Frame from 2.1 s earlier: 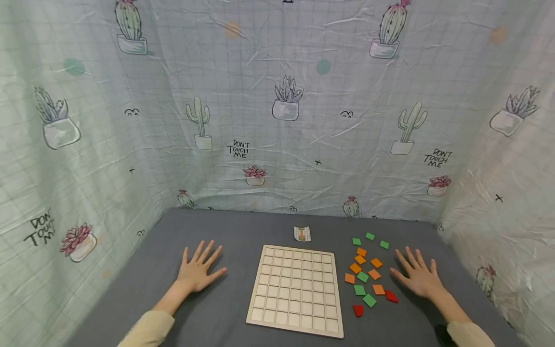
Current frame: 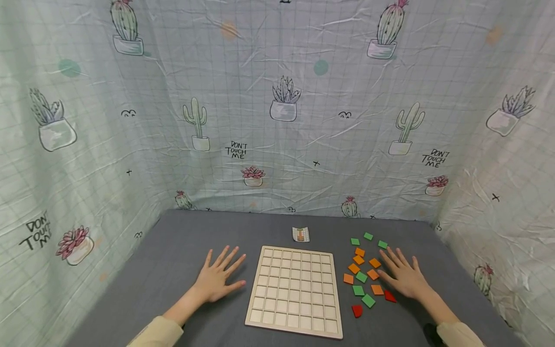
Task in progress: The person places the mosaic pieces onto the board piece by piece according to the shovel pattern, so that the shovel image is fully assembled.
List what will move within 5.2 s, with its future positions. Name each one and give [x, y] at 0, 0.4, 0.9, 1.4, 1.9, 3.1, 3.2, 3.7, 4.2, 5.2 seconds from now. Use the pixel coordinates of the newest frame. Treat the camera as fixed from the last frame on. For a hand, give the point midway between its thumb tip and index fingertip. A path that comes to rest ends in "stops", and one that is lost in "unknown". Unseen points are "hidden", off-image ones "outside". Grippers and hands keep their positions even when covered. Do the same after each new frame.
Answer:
right hand: [377, 262] [377, 260] [380, 253] [385, 244] [387, 240] [383, 250] stops

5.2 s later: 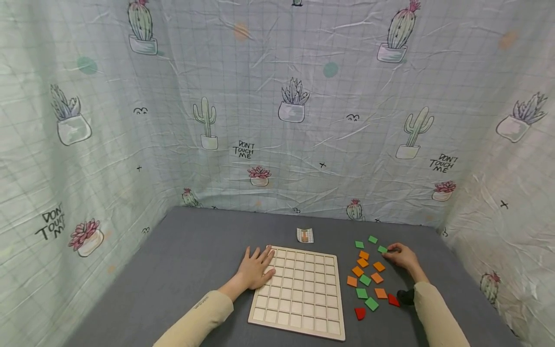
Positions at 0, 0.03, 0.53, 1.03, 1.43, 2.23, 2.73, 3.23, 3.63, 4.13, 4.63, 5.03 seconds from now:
green square mosaic tile: [382, 250] [383, 250] [383, 250] [383, 248] [379, 248] [353, 253] [338, 256] [325, 260] [316, 259] [305, 260] [297, 256] [294, 252]
right hand: [386, 254] [386, 255] [386, 256] [386, 254] [381, 253] [355, 256] [340, 261] [326, 263] [317, 264] [306, 263] [297, 257] [294, 255]

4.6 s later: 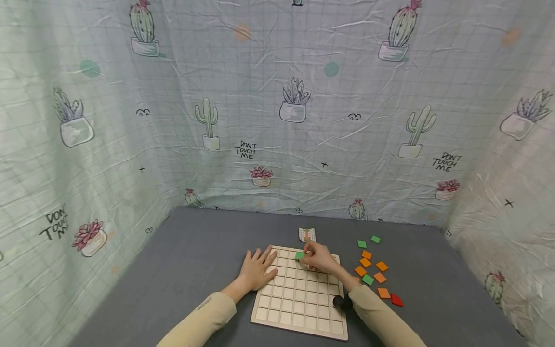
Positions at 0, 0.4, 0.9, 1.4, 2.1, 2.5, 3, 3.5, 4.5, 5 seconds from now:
right hand: [300, 257] [296, 255] [295, 256] [294, 257] [294, 255] [296, 253] [305, 251] [330, 247] [378, 245] [382, 240]

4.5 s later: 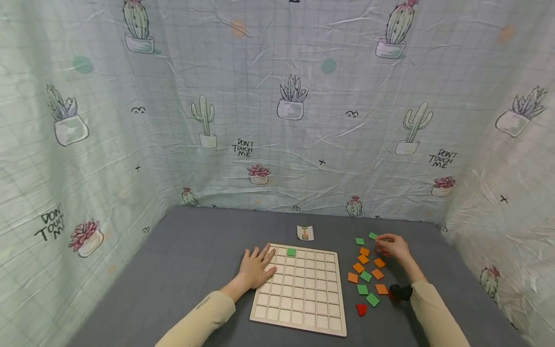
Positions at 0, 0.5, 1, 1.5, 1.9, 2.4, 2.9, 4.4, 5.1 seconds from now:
green square mosaic tile: [373, 235] [373, 235] [373, 236] [370, 241] [370, 242] [370, 241] [370, 242] [349, 241] [326, 250]
right hand: [376, 242] [379, 237] [375, 239] [373, 244] [374, 246] [373, 246] [374, 248] [351, 245] [327, 253]

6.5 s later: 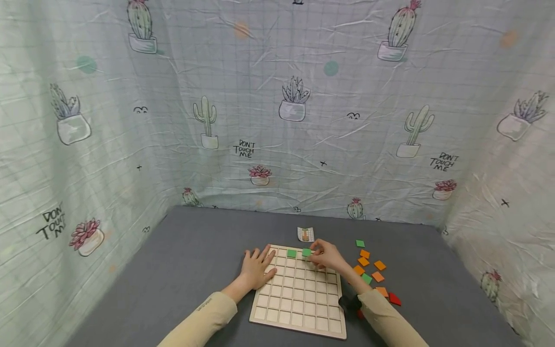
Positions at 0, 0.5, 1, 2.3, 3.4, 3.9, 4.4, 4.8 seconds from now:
right hand: [307, 256] [304, 255] [302, 256] [302, 257] [315, 256] [334, 259] [349, 255] [359, 251]

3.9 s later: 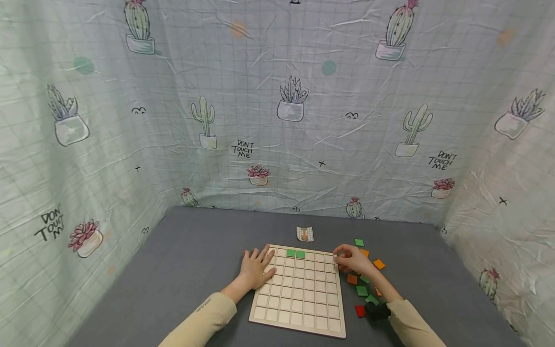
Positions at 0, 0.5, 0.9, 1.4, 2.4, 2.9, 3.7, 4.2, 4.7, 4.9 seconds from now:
right hand: [333, 258] [348, 254] [358, 250] [364, 246] stops

